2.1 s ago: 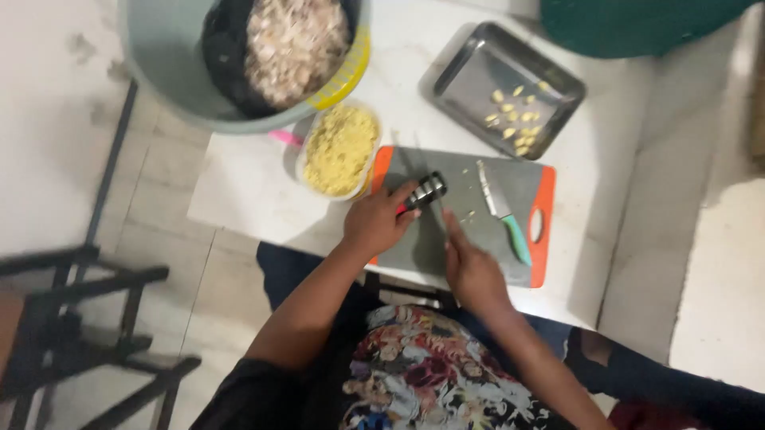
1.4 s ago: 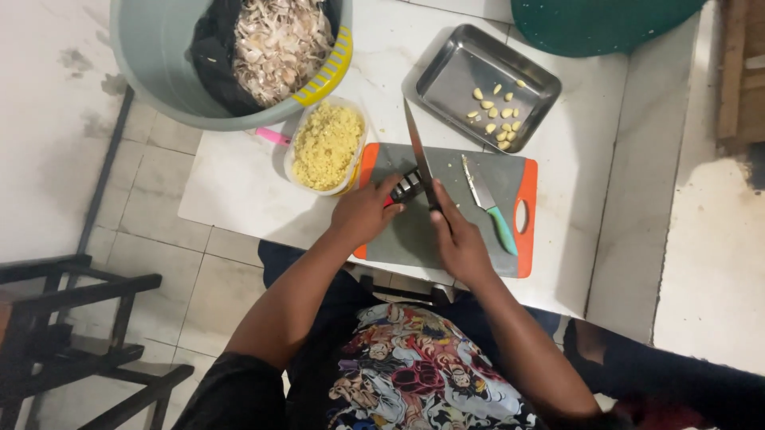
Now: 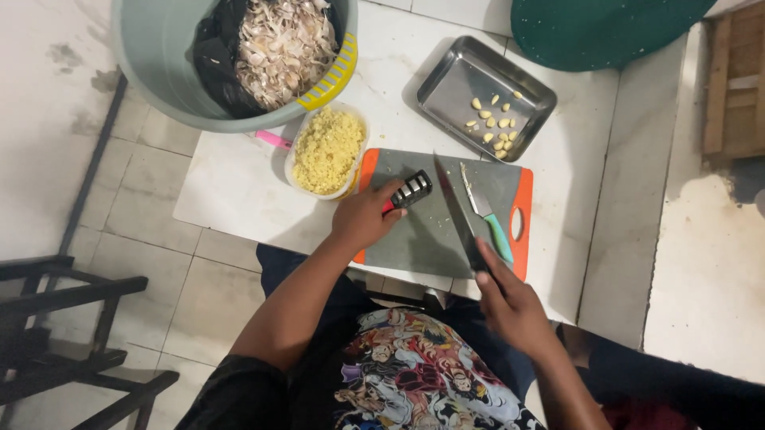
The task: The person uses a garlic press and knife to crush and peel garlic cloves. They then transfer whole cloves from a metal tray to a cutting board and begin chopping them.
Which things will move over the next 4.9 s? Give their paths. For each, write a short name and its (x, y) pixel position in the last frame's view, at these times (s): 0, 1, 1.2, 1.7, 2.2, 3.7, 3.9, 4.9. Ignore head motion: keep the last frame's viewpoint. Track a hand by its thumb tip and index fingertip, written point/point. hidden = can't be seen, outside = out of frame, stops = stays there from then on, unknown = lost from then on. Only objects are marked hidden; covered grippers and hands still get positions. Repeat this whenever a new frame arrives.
large black-handled chef's knife: (464, 232) (439, 217) (456, 235) (434, 165) (417, 152) (441, 213) (453, 242) (427, 187)
right hand: (481, 278)/(481, 239) (452, 250)/(446, 219) (479, 274)/(469, 246) (449, 201)/(440, 171) (429, 190)/(424, 159) (449, 245)/(442, 213) (467, 277)/(460, 248) (434, 222)/(428, 189)

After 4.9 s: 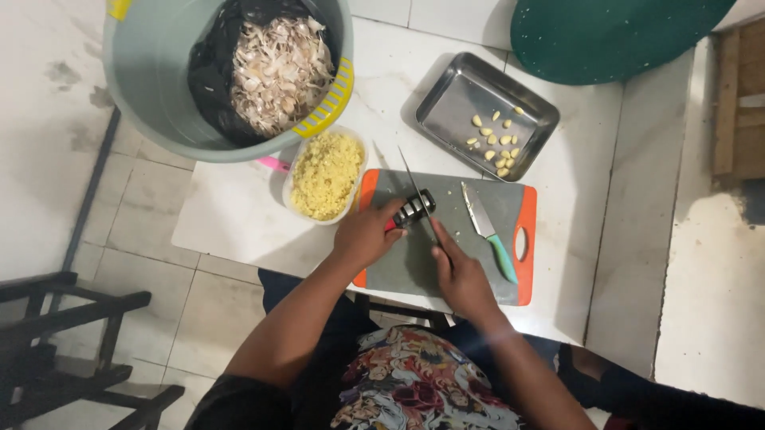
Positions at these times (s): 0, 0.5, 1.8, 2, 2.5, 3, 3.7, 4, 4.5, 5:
large black-handled chef's knife: (427, 215) (470, 274) (451, 266) (456, 256) (418, 187) (444, 258) (450, 256) (421, 205) (407, 192) (435, 259)
left hand: (401, 235)/(403, 204) (404, 230)/(402, 200) (405, 230)/(403, 198) (406, 231)/(402, 199) (403, 231)/(403, 201) (405, 229)/(402, 197) (397, 235)/(395, 190) (401, 231)/(400, 200) stops
right hand: (434, 251)/(427, 217) (489, 321)/(487, 284) (465, 304)/(461, 272) (472, 298)/(468, 262) (433, 215)/(424, 188) (456, 296)/(454, 264) (475, 282)/(465, 250) (431, 242)/(436, 206) (417, 227)/(415, 197) (445, 302)/(445, 265)

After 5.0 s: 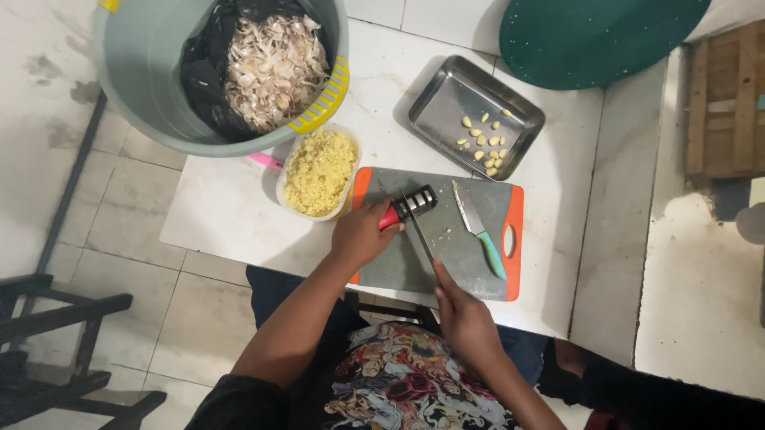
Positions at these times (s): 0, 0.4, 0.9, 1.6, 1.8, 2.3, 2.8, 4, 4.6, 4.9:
large black-handled chef's knife: (428, 254) (438, 217) (413, 192) (457, 251) (433, 200) (443, 242) (464, 255) (459, 257) (417, 177) (437, 221)
right hand: (438, 296)/(437, 260) (449, 251)/(447, 220) (422, 230)/(418, 198) (467, 292)/(464, 260) (443, 233)/(441, 204) (448, 278)/(445, 246) (476, 290)/(476, 257) (476, 295)/(472, 263) (431, 209)/(426, 180) (445, 252)/(441, 222)

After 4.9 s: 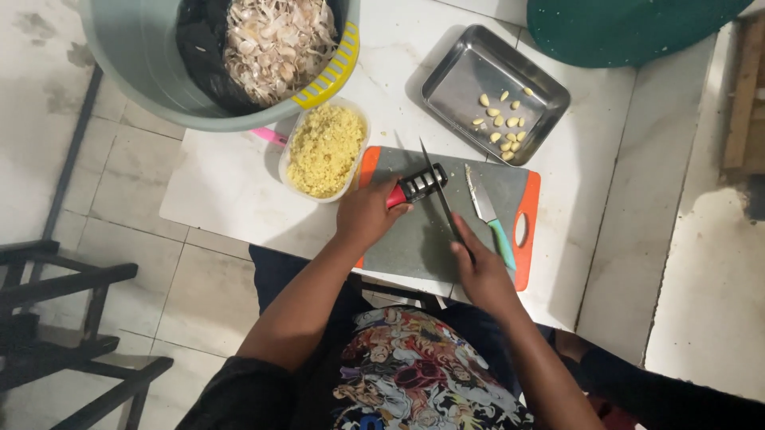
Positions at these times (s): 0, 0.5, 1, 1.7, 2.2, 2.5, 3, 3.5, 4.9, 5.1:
large black-handled chef's knife: (447, 210) (448, 187) (425, 165) (464, 250) (432, 172) (453, 240) (439, 187) (437, 189) (432, 166) (445, 214)
right hand: (454, 243)/(451, 211) (458, 221)/(456, 191) (436, 198)/(430, 166) (479, 291)/(477, 253) (444, 205)/(439, 175) (460, 271)/(457, 242) (448, 225)/(446, 196) (447, 220)/(441, 189) (446, 201)/(440, 175) (454, 246)/(451, 221)

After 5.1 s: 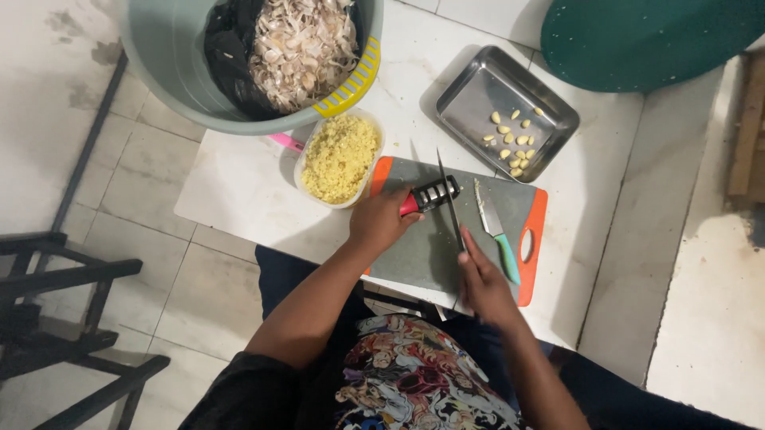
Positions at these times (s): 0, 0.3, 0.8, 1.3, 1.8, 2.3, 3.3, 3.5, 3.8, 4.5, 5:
red and black knife sharpener: (421, 199) (418, 199) (420, 197) (418, 197) (421, 200) (421, 199) (422, 200) (423, 198) (420, 198) (421, 198) (412, 166)
large black-handled chef's knife: (455, 223) (469, 269) (445, 181) (462, 249) (454, 202) (452, 202) (446, 178) (455, 205) (473, 288) (456, 219) (487, 283)
left hand: (418, 219)/(411, 189) (421, 216)/(410, 187) (416, 216)/(409, 187) (416, 217)/(410, 185) (418, 221)/(413, 187) (418, 218)/(413, 187) (419, 220)/(412, 187) (419, 218)/(414, 188) (419, 218)/(412, 186) (422, 215)/(409, 183) (420, 188)/(391, 151)
right hand: (464, 255)/(461, 231) (479, 304)/(476, 271) (459, 217)/(452, 193) (473, 286)/(468, 260) (465, 236)/(459, 212) (461, 233)/(456, 212) (460, 209)/(453, 188) (463, 234)/(457, 216) (486, 323)/(477, 295) (464, 249)/(463, 226) (515, 316)/(487, 285)

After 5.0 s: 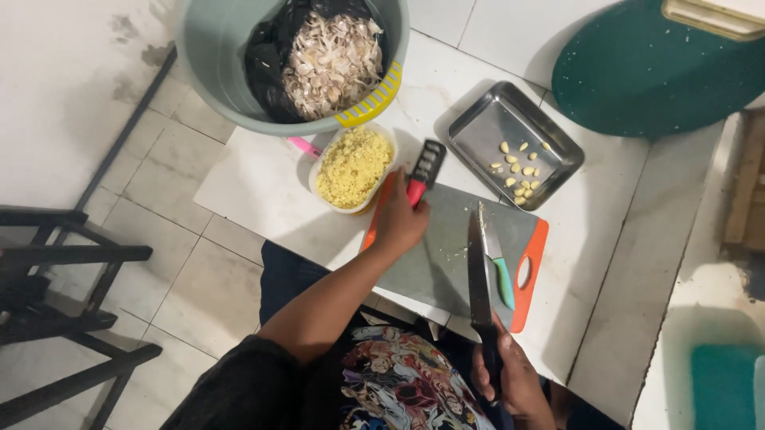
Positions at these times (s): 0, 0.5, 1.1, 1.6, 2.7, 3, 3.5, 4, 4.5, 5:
red and black knife sharpener: (420, 180) (406, 104) (407, 104) (405, 116) stops
large black-handled chef's knife: (479, 299) (486, 284) (493, 266) (503, 252) (479, 239) (471, 240) (454, 230) (446, 229) (447, 231) (442, 211)
left hand: (425, 201)/(401, 165) (420, 119)/(389, 104) (442, 120)/(416, 106) (357, 116)/(379, 93) (286, 68)/(287, 68) (285, 62)/(280, 71) (297, 55)/(277, 44) (295, 70)/outside (283, 42)/(287, 29) (314, 37)/(301, 27)
right hand: (503, 333)/(480, 302) (481, 338)/(477, 304) (493, 316)/(479, 307) (508, 299)/(490, 307) (487, 285)/(473, 276) (481, 280)/(465, 274) (464, 266)/(460, 248) (454, 267)/(447, 249) (456, 273)/(455, 251) (446, 252)/(443, 230)

